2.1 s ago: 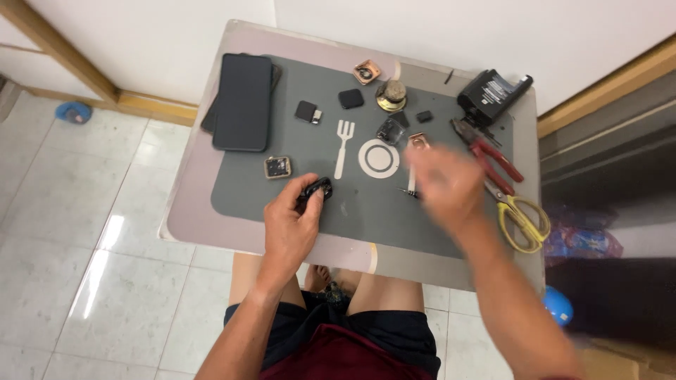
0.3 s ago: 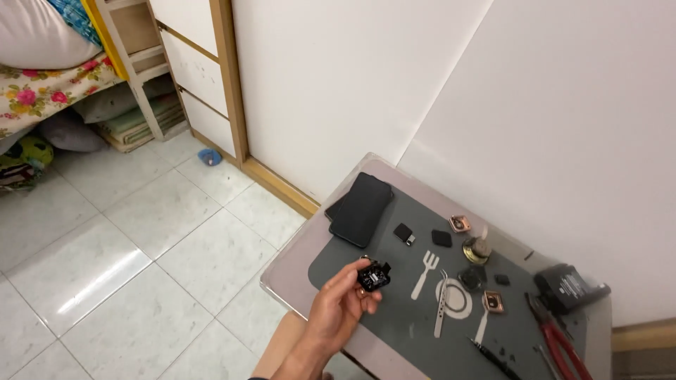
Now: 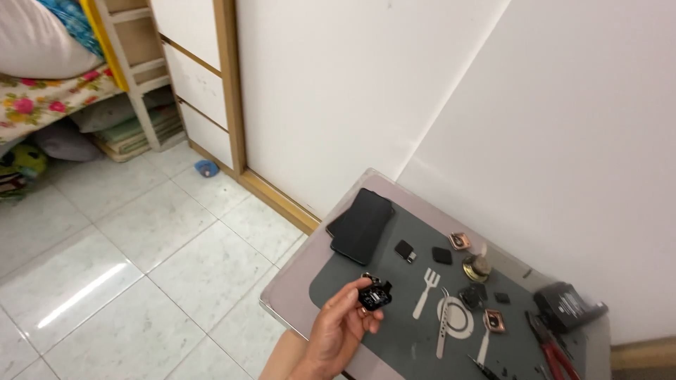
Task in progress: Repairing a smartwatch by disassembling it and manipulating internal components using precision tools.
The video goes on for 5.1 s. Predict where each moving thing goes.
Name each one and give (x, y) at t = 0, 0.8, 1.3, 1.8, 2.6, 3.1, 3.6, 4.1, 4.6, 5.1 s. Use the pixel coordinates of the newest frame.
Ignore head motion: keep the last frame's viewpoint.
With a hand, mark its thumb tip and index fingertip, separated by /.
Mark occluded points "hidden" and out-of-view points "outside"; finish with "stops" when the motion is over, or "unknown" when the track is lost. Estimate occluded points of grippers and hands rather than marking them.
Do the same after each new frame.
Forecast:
black open smartwatch body: (374, 296) (361, 320) (334, 234) (394, 253) stops
gold-rimmed open smartwatch body: (373, 283) (373, 283) (373, 283) (373, 283) (376, 300) (419, 366) (417, 363) (410, 365) (413, 352) (407, 358)
black precision screwdriver: (486, 370) (486, 370) (486, 370) (486, 370) (486, 370) outside outside outside (476, 326) hidden
left hand: (358, 291)/(372, 283) (355, 316)/(362, 296) (333, 232)/(343, 220) (391, 233)/(409, 235) (369, 308)/(394, 281) (410, 378)/(439, 348) (414, 378)/(426, 351) (401, 374)/(414, 350) (413, 366)/(412, 338) (406, 370)/(414, 342)

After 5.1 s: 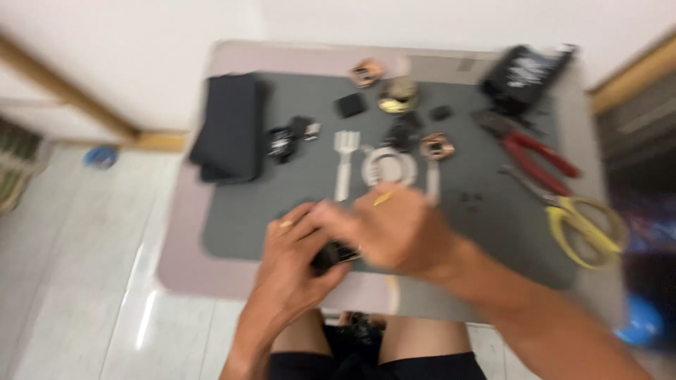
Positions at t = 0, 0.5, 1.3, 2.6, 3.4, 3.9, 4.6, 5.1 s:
black precision screwdriver: hidden hidden (374, 217) (371, 222) (358, 225) stops
right hand: (335, 215)/(322, 205) (348, 208)/(337, 202) (354, 204)/(355, 199) (351, 207)/(349, 203) (323, 226)/(308, 224) (342, 219)/(307, 217) (330, 219)/(310, 207) (343, 210)/(317, 213)

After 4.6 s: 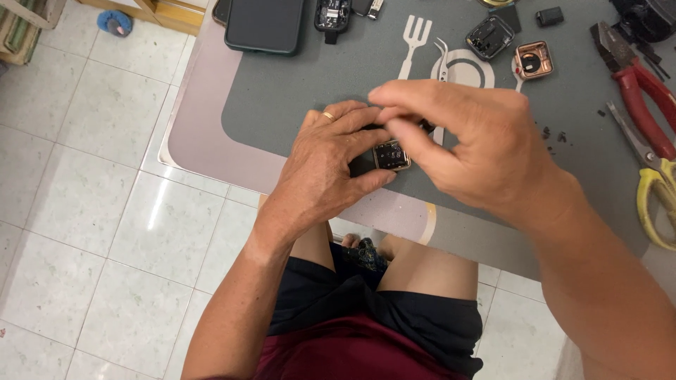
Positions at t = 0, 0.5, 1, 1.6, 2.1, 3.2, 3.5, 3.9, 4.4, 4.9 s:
left hand: (396, 173)/(400, 136) (396, 173)/(388, 141) (395, 171)/(393, 143) (401, 171)/(393, 145) (394, 172)/(389, 156) (396, 173)/(392, 143) stops
right hand: (392, 118)/(376, 93) (412, 110)/(381, 104) (409, 118)/(373, 109) (410, 136)/(361, 117) (426, 109)/(392, 101) (408, 114)/(383, 96) (410, 121)/(384, 95) (427, 125)/(385, 92) (414, 123)/(389, 85) (428, 127)/(386, 89)

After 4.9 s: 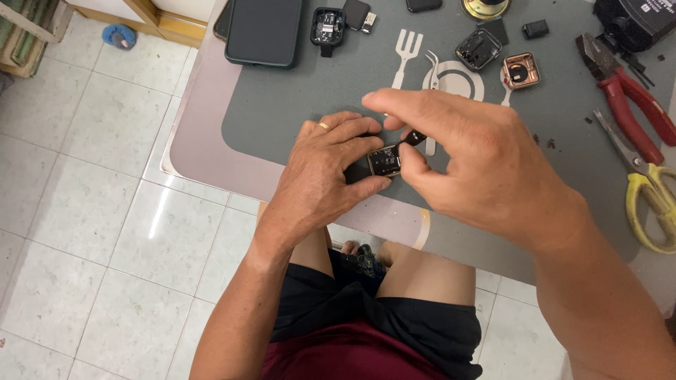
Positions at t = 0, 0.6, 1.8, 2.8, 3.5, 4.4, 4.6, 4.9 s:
right hand: (416, 135)/(375, 100) (420, 133)/(378, 90) (426, 139)/(375, 100) (396, 134)/(372, 107) (414, 141)/(372, 105) (410, 140)/(369, 101) (415, 130)/(377, 93) (414, 130)/(377, 96)

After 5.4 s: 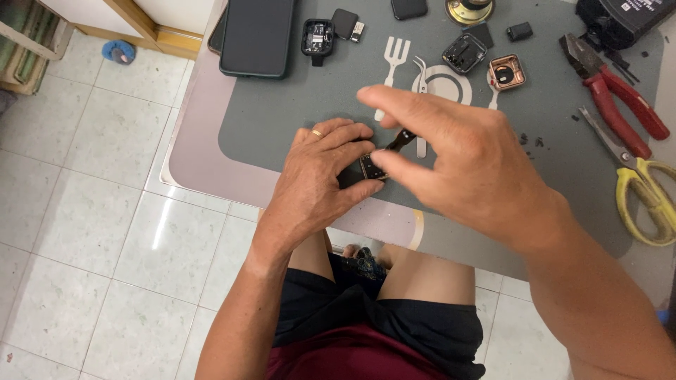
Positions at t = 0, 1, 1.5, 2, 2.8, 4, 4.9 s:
right hand: (389, 140)/(365, 100) (404, 142)/(360, 109) (399, 141)/(363, 105) (399, 138)/(355, 118) (394, 133)/(361, 119) (391, 128)/(362, 118) (407, 140)/(361, 111)

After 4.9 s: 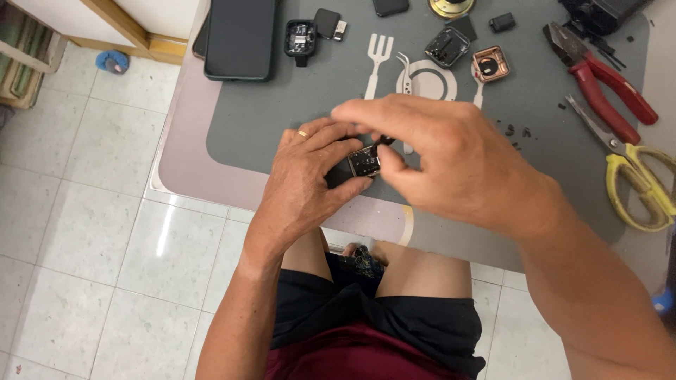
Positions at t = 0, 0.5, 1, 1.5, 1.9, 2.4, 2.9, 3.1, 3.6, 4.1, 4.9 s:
black precision screwdriver: (386, 139) (395, 130) (451, 68) (528, 1) (514, 23) (420, 114) (418, 121) (417, 124) (413, 127) (415, 126) hidden
curved metal tweezers: (407, 85) (407, 85) (407, 85) (407, 85) (362, 54) (326, 168) (360, 160) (361, 162) stops
left hand: (370, 178)/(362, 147) (372, 178)/(365, 147) (371, 182)/(365, 140) (401, 98)/(370, 119) (363, 35)/(355, 49) (323, 171)/(333, 163) (292, 155)/(310, 178) (299, 151)/(310, 179) (318, 151)/(307, 178) (304, 153)/(308, 177) (310, 150)/(312, 179)
right hand: (388, 136)/(340, 109) (389, 121)/(353, 96) (435, 57)/(425, 8) outside (502, 5)/(494, 5) (407, 98)/(383, 72) (397, 112)/(372, 93) (396, 112)/(371, 95) (391, 114)/(367, 99) (396, 112)/(370, 99) (402, 120)/(361, 118)

